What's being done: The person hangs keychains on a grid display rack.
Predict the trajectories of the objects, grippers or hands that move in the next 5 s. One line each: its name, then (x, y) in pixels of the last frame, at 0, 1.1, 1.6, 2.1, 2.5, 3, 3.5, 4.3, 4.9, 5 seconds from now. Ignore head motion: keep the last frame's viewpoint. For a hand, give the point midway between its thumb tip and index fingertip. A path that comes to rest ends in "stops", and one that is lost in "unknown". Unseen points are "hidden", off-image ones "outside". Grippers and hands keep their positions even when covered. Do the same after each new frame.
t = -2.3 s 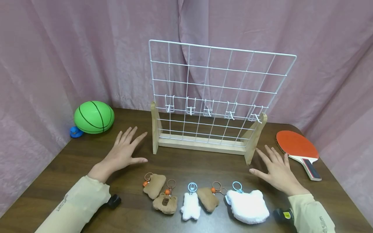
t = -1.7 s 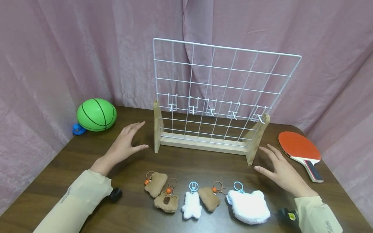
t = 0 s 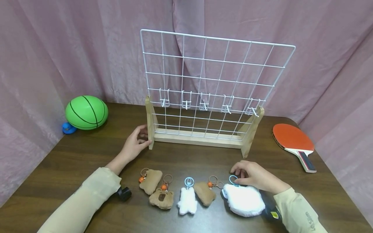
large white plush keychain: (244, 200) (244, 200) (244, 200) (244, 193) (244, 174) (248, 164) (248, 152) (247, 135) stops
right hand: (231, 177) (233, 177) (240, 172) (247, 167) (252, 159) (256, 148) (257, 133) (257, 115) stops

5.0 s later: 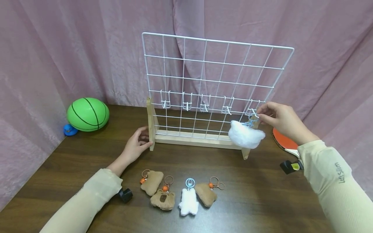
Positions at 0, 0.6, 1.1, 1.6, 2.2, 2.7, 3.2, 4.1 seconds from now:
right hand: (256, 116) (259, 110) (251, 122) (242, 137) (229, 155) (221, 169) (214, 179) (213, 181)

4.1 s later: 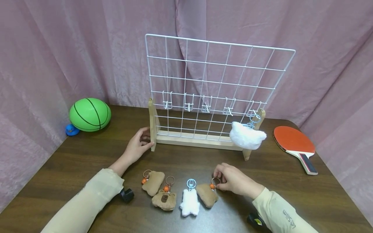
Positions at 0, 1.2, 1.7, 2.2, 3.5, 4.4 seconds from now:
brown plush keychain with orange bead: (207, 195) (207, 195) (209, 191) (215, 183) (225, 145) (225, 133)
right hand: (214, 181) (216, 176) (218, 173) (221, 166) (232, 128) (232, 115)

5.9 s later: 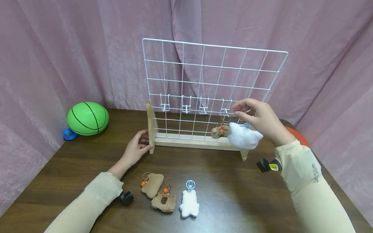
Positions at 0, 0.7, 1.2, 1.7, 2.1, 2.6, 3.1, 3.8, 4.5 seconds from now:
right hand: (232, 111) (225, 128) (215, 143) (204, 160) (196, 171) (190, 182) stops

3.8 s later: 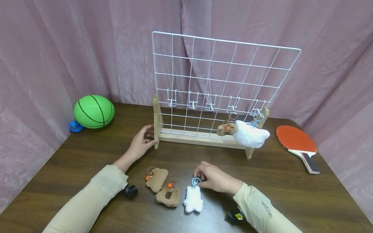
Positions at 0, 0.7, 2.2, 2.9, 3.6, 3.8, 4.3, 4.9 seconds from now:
small white plush keychain: (194, 199) (193, 200) (201, 175) (205, 155) (207, 134) (209, 128) stops
right hand: (195, 181) (196, 181) (202, 160) (206, 138) (211, 115) (213, 111) stops

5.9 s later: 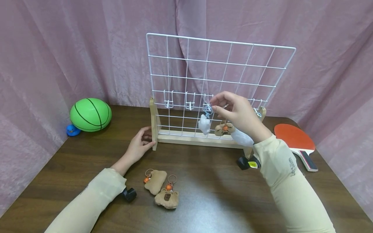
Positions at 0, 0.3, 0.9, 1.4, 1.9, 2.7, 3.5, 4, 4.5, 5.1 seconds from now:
right hand: (209, 106) (206, 114) (195, 133) (187, 148) (179, 162) (171, 177) (171, 177) (172, 175) (171, 174) (173, 168)

